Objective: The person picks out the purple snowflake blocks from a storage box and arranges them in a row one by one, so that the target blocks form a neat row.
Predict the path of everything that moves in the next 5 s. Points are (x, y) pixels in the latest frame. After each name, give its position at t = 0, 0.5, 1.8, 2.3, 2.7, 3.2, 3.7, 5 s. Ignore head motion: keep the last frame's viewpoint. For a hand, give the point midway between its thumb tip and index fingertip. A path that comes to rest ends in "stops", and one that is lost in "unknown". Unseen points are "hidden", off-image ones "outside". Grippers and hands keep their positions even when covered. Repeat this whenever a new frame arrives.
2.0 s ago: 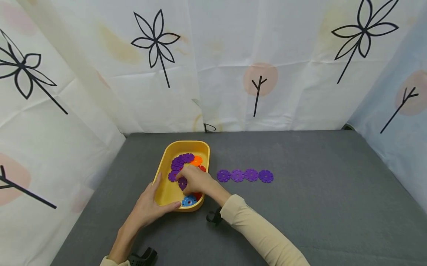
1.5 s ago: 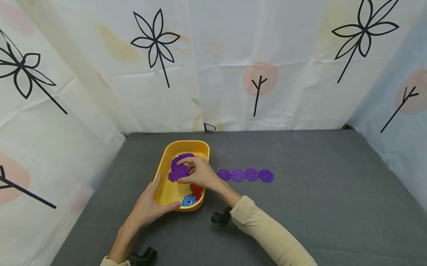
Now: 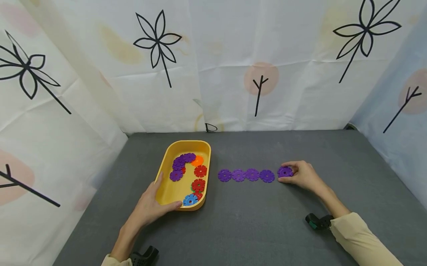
purple snowflake block: (178, 166) (178, 166) (178, 166) (178, 166) (178, 166) (176, 169) (176, 168) (174, 177)
right hand: (280, 173) (277, 177) (188, 156) (172, 148) (171, 172) (173, 181) (172, 185) (170, 180)

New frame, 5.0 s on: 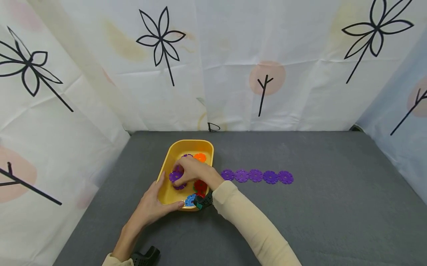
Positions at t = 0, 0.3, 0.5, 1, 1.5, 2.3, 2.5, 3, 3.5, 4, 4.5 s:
purple snowflake block: (175, 177) (174, 171) (186, 164) (237, 163) (285, 166) (301, 175) stops
right hand: (171, 180) (170, 174) (181, 168) (232, 165) (281, 169) (298, 178) (297, 179) (294, 171) (268, 160) (231, 155) (194, 156)

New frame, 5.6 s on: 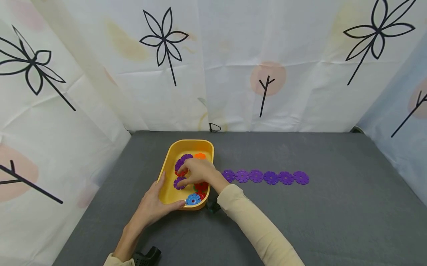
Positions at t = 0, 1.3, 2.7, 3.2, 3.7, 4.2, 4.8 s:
purple snowflake block: (180, 183) (182, 181) (185, 164) (215, 162) (280, 167) (317, 173) (316, 177)
right hand: (175, 181) (178, 184) (179, 165) (210, 163) (277, 167) (314, 174) (314, 178)

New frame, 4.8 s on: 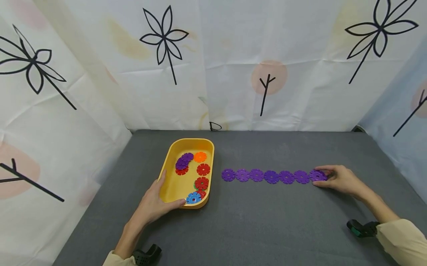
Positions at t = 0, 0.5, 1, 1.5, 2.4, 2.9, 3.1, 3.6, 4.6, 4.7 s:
right hand: (315, 177) (309, 171) (274, 158) (224, 146) (181, 145) (177, 166) (177, 169) (177, 171) (174, 167) (174, 165)

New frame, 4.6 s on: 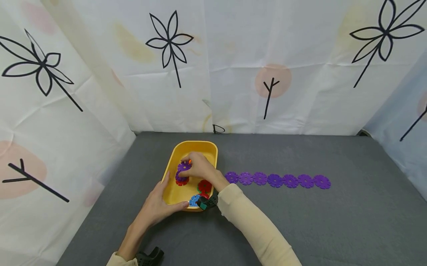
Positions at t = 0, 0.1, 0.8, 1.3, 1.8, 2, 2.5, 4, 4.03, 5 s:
purple snowflake block: (184, 168) (185, 166) (205, 165) (255, 165) (314, 170) (328, 175) (339, 180) hidden hidden (339, 183)
right hand: (177, 169) (178, 167) (197, 167) (250, 167) (308, 171) (322, 176) (336, 182) (287, 156) (284, 156) (202, 155)

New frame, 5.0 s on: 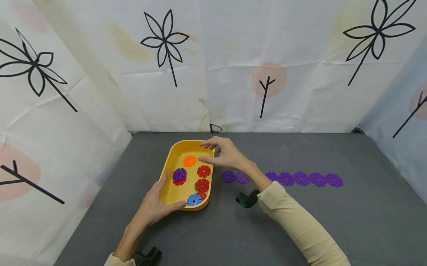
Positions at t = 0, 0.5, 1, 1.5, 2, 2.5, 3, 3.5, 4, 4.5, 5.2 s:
purple snowflake block: (179, 174) (179, 174) (179, 174) (179, 174) (181, 176) (184, 177) (184, 182) (183, 179) (185, 168) (217, 168) (303, 170)
right hand: (199, 154) (174, 157) (173, 156) (175, 173) (180, 184) (180, 181) (178, 185) (178, 184) (179, 170) (212, 170) (300, 170)

